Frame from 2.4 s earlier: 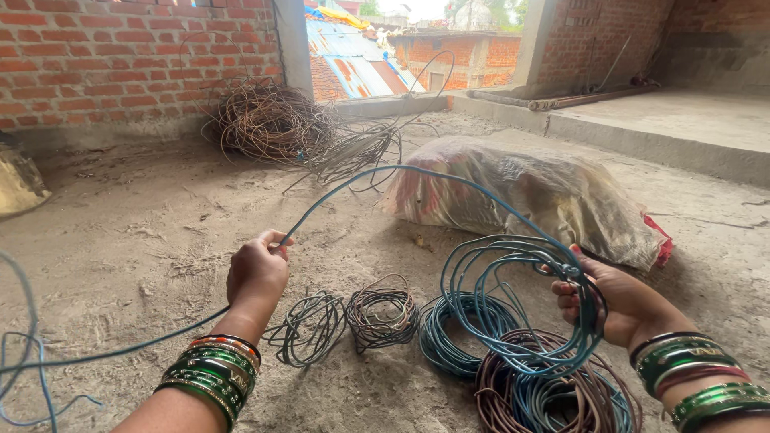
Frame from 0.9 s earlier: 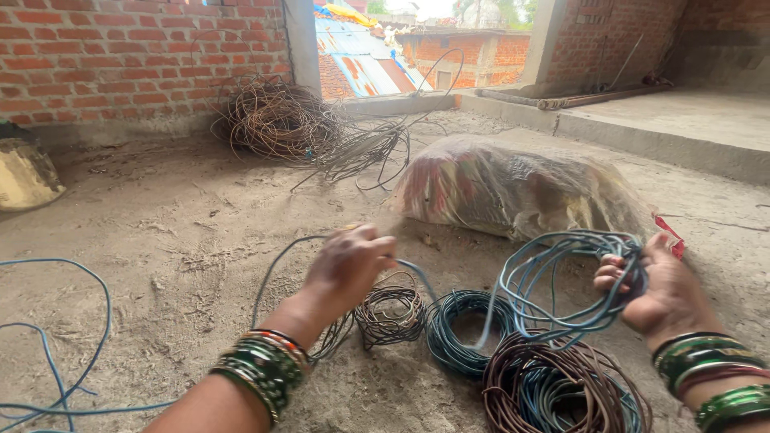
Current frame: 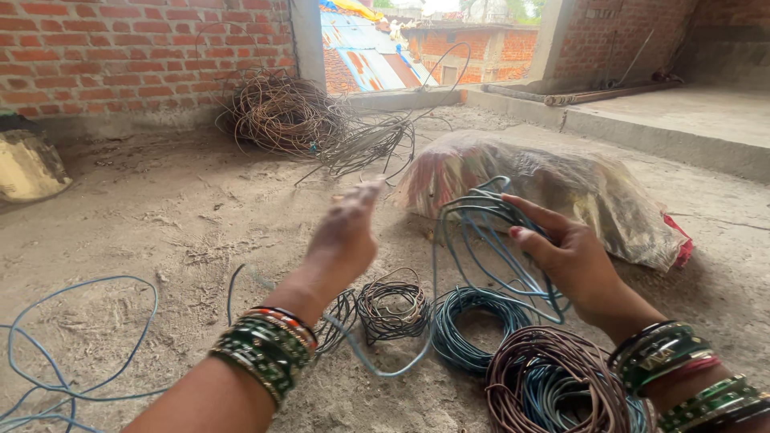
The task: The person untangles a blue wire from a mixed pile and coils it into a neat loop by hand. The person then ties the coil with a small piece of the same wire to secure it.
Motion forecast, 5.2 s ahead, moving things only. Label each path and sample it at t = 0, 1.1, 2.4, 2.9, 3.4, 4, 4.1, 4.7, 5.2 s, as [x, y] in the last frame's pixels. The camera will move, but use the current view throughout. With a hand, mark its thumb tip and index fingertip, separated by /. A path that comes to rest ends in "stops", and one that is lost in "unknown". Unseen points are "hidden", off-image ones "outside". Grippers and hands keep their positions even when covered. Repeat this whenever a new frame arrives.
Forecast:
long blue wire: [487, 216] [498, 260] [456, 241] [493, 237] [527, 253] [476, 250] [469, 268] [597, 276] [497, 258]
left hand: [355, 227]/[378, 186] [440, 258]/[455, 254] [410, 251]/[407, 234] [376, 213]/[392, 212] [425, 253]/[423, 213] [359, 275]/[360, 282] [356, 248]/[363, 253] [236, 276]/[246, 279] [317, 218]/[308, 190]
right hand: [517, 234]/[512, 200] [548, 246]/[533, 259] [505, 245]/[480, 271] [561, 260]/[542, 270] [587, 251]/[574, 251] [531, 244]/[536, 283] [511, 261]/[526, 300] [707, 284]/[697, 285] [535, 223]/[525, 251]

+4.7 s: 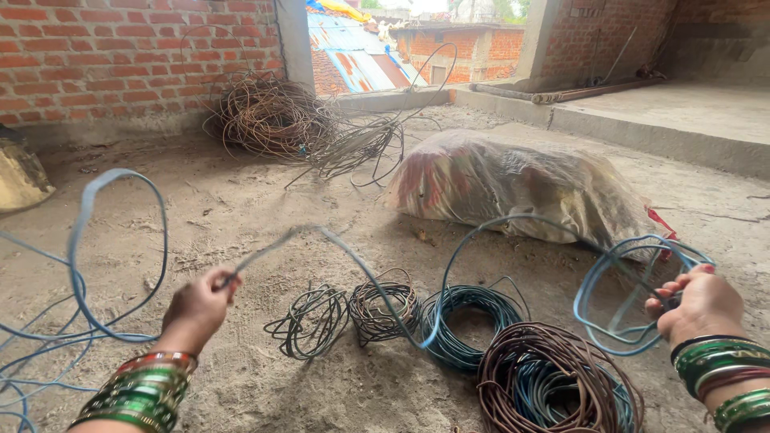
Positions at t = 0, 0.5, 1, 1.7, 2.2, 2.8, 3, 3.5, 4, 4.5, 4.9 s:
long blue wire: [590, 271] [490, 255] [486, 277] [518, 284] [464, 216] [447, 246] [444, 244] [457, 247] [418, 248] [428, 219] [451, 232]
left hand: [230, 280]/[239, 283] [309, 220]/[300, 192] [466, 292]/[454, 299] [239, 316]/[217, 332] [257, 307]/[253, 313] [438, 243]/[426, 232] [431, 241]/[424, 227] [294, 292]/[296, 279] [322, 232]/[340, 205] [402, 217]/[385, 171] [417, 232]/[429, 209]
right hand: [699, 275]/[690, 277] [527, 220]/[518, 248] [547, 218]/[540, 246] [586, 276]/[607, 305] [513, 234]/[516, 261] [471, 252]/[477, 283] [513, 242]/[503, 259] [606, 206]/[584, 226] [497, 214]/[499, 249] [474, 232]/[487, 253] [508, 227]/[494, 255]

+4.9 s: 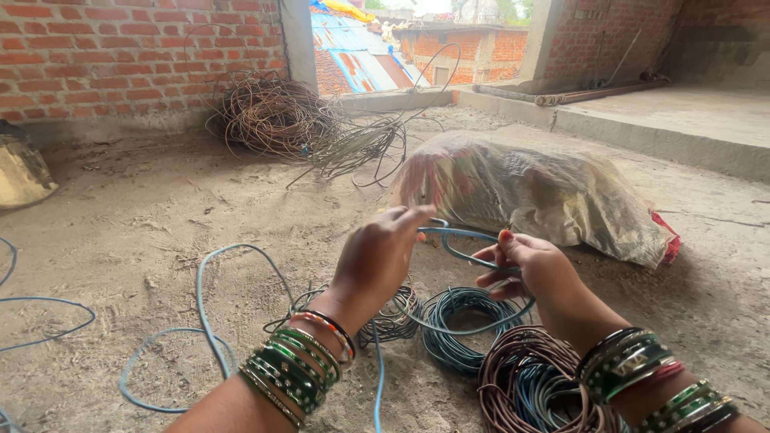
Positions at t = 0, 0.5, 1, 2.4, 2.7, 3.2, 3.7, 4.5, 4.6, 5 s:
long blue wire: [451, 235] [442, 240] [430, 299] [434, 242] [456, 242] [439, 247] [467, 247] [461, 263] [457, 263] [437, 230]
left hand: [417, 234]/[429, 211] [405, 239]/[415, 229] [450, 273]/[459, 264] [389, 247]/[407, 228] [398, 252]/[421, 228] [405, 253]/[419, 222] [402, 257]/[421, 220] [400, 260]/[418, 224] [407, 260]/[428, 226] [406, 255]/[405, 250]
right hand: [508, 230]/[494, 258] [495, 250]/[485, 271] [472, 265]/[452, 244] [493, 282]/[481, 265] [494, 278]/[487, 264] [496, 234]/[477, 262] [481, 267]/[476, 257] [471, 230]/[469, 255] [451, 291]/[465, 261] [476, 251]/[477, 269]

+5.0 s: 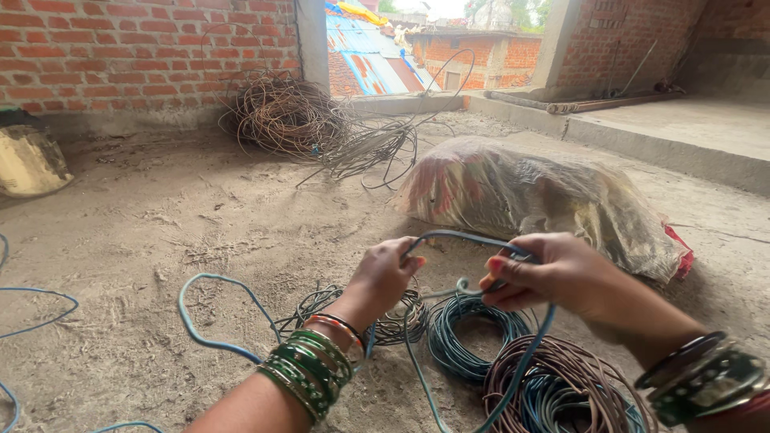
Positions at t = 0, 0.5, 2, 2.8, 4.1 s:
long blue wire: [451, 236] [449, 245] [467, 275] [468, 242] [446, 190]
left hand: [419, 260]/[417, 254] [401, 247]/[412, 245] [460, 285]/[448, 280] [404, 278]/[367, 286] [446, 225]/[446, 233]
right hand: [493, 260]/[491, 279] [568, 209]/[538, 225] [476, 273]/[493, 296] [582, 219]/[595, 246] [669, 148]/[650, 205]

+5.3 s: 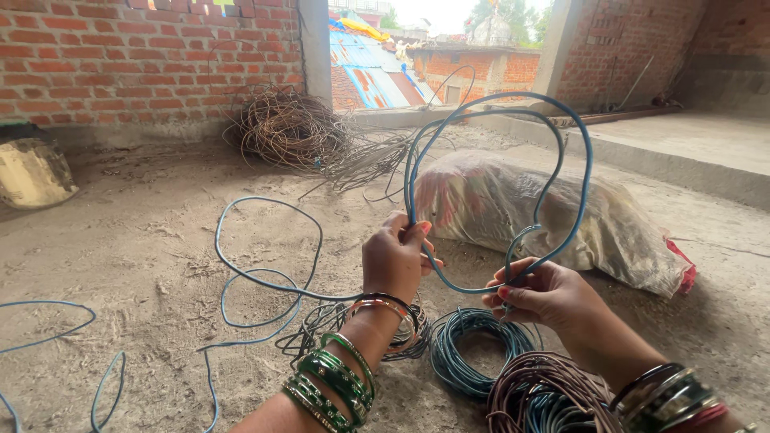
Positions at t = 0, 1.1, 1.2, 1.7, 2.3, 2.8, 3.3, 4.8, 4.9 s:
long blue wire: [413, 198] [408, 200] [408, 201] [404, 201] [418, 211] [413, 204] [423, 203] [432, 232] [427, 229]
left hand: [425, 225]/[426, 232] [422, 225]/[424, 234] [421, 223]/[423, 233] [416, 226]/[419, 235] [429, 232]/[433, 241] [424, 220]/[428, 237] [435, 226]/[433, 238] [442, 258]/[438, 271] [437, 254]/[436, 266]
right hand: [509, 288]/[500, 279] [521, 287]/[505, 274] [525, 286]/[508, 271] [527, 272]/[525, 254] [533, 290]/[520, 283] [529, 294]/[530, 268] [515, 297]/[516, 267] [528, 266]/[516, 278] [522, 270]/[508, 282]

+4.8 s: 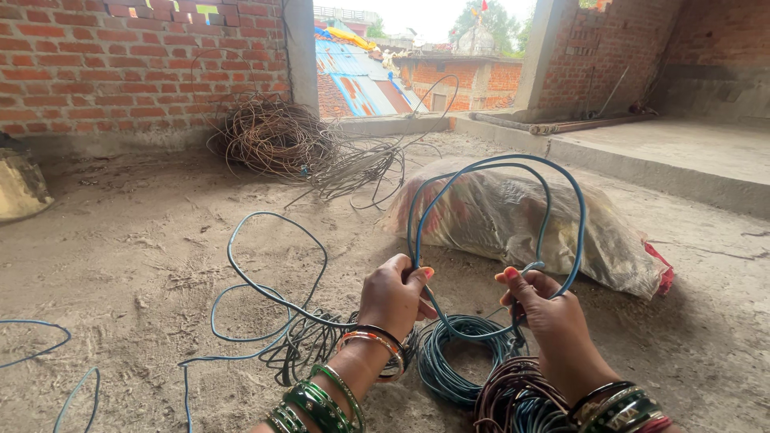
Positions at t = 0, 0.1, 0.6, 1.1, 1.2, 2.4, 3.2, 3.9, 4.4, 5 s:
long blue wire: [417, 241] [413, 237] [433, 236] [480, 228] [473, 228] [456, 236] [445, 239] [457, 241] [460, 245] [469, 259]
left hand: [427, 266]/[424, 280] [423, 263]/[421, 274] [415, 255]/[398, 241] [475, 293]/[484, 273] [468, 280]/[476, 272] [431, 248]/[430, 244] [425, 244]/[416, 241] [421, 255]/[427, 255] [429, 256]/[443, 228] [445, 266]/[455, 243]
right hand: [512, 273]/[501, 285] [507, 277]/[493, 289] [510, 275]/[500, 285] [513, 262]/[507, 274] [509, 262]/[497, 276] [548, 239]/[547, 250] [494, 282]/[503, 290] [509, 287]/[497, 285] [499, 292]/[499, 297] [484, 284]/[493, 307]

